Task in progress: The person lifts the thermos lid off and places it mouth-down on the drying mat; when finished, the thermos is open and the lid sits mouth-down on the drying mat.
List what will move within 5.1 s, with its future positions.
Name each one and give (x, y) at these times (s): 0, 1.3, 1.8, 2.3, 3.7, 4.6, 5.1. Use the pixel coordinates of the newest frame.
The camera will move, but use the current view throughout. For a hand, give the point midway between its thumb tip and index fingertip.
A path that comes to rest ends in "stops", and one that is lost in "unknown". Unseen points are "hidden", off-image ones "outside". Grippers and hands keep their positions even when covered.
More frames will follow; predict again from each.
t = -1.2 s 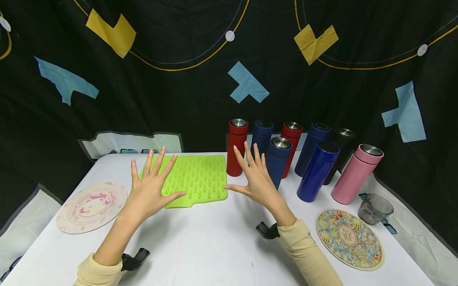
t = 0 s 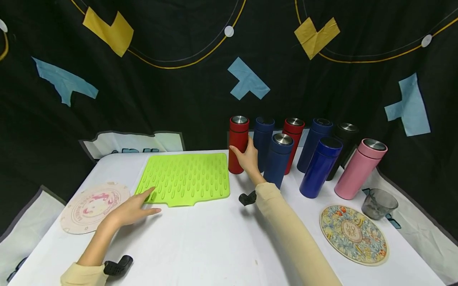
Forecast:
red thermos body: (238, 150) (247, 199) (244, 193) (245, 186) stops
red thermos lid with steel top: (240, 123) (216, 186) (215, 188) (213, 175) (210, 178) stops
left hand: (154, 196) (215, 187) (216, 191) (215, 179) (211, 181) stops
right hand: (233, 140) (229, 193) (229, 192) (231, 187) stops

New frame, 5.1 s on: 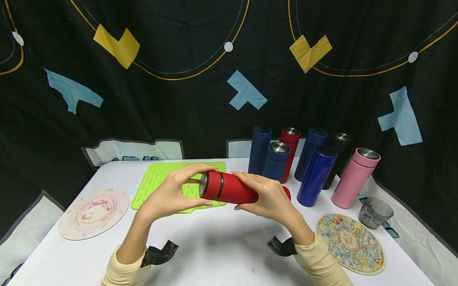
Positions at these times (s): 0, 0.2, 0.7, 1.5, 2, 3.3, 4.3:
red thermos body: (243, 191) (243, 192) (243, 190) (243, 190) (244, 189) (247, 178) (239, 166)
red thermos lid with steel top: (210, 185) (209, 187) (209, 183) (209, 183) (209, 181) (159, 160) (154, 166)
left hand: (209, 186) (208, 187) (209, 184) (208, 184) (206, 180) (157, 159) (152, 164)
right hand: (228, 191) (228, 192) (229, 191) (229, 190) (230, 189) (234, 175) (231, 156)

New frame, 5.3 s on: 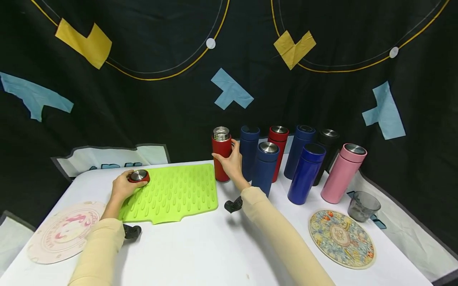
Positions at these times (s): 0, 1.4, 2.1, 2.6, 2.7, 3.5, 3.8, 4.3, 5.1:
navy thermos body: (263, 173) (263, 173) (263, 173) (263, 173) (263, 173) (263, 173) (263, 173) (264, 180) (251, 184)
navy thermos lid with steel top: (268, 150) (268, 150) (268, 150) (268, 150) (268, 150) (268, 150) (268, 150) (268, 150) (244, 149)
left hand: (136, 176) (136, 175) (156, 198) (156, 208) (155, 209) (155, 214) (155, 215) (155, 210) (183, 184)
right hand: (217, 146) (222, 153) (234, 176) (270, 171) (274, 170) (264, 173) (260, 174) (258, 172) (242, 173)

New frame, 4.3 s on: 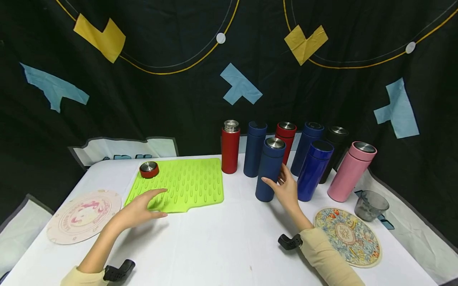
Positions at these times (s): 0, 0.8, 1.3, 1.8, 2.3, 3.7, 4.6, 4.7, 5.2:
navy thermos body: (269, 174) (253, 174) (239, 173) (236, 180) (236, 186) (241, 188) (242, 185) (242, 187) (241, 182)
navy thermos lid with steel top: (275, 146) (251, 144) (224, 151) (208, 173) (203, 180) (205, 182) (206, 181) (206, 182) (205, 176)
left hand: (163, 200) (190, 177) (207, 163) (210, 174) (206, 184) (206, 183) (206, 181) (206, 183) (203, 175)
right hand: (265, 168) (248, 168) (234, 170) (228, 180) (225, 187) (232, 187) (234, 186) stops

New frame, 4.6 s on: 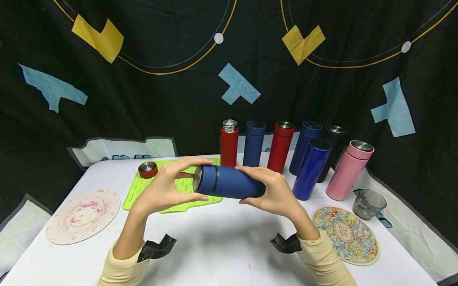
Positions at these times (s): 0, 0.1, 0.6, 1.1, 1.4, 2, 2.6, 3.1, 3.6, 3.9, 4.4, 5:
navy thermos body: (240, 184) (240, 185) (238, 180) (240, 185) (240, 183) (241, 181) (241, 179) (243, 182) (242, 179) (242, 174) (242, 170) (235, 165)
navy thermos lid with steel top: (205, 180) (205, 181) (203, 174) (205, 182) (205, 178) (205, 177) (205, 175) (207, 178) (205, 173) (202, 168) (192, 162) (174, 164)
left hand: (204, 180) (204, 182) (201, 174) (203, 182) (203, 179) (202, 177) (202, 174) (203, 178) (201, 173) (196, 167) (187, 162) (170, 162)
right hand: (233, 185) (233, 186) (232, 183) (233, 186) (233, 185) (235, 182) (235, 181) (236, 183) (235, 180) (238, 176) (239, 172) (233, 169)

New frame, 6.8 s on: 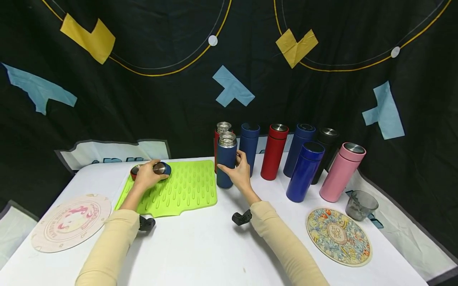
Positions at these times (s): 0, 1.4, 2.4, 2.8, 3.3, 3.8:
left hand: (159, 167) (158, 169) (163, 194) (162, 202) stops
right hand: (221, 157) (225, 164) (245, 151) (244, 149) (244, 149) (246, 153)

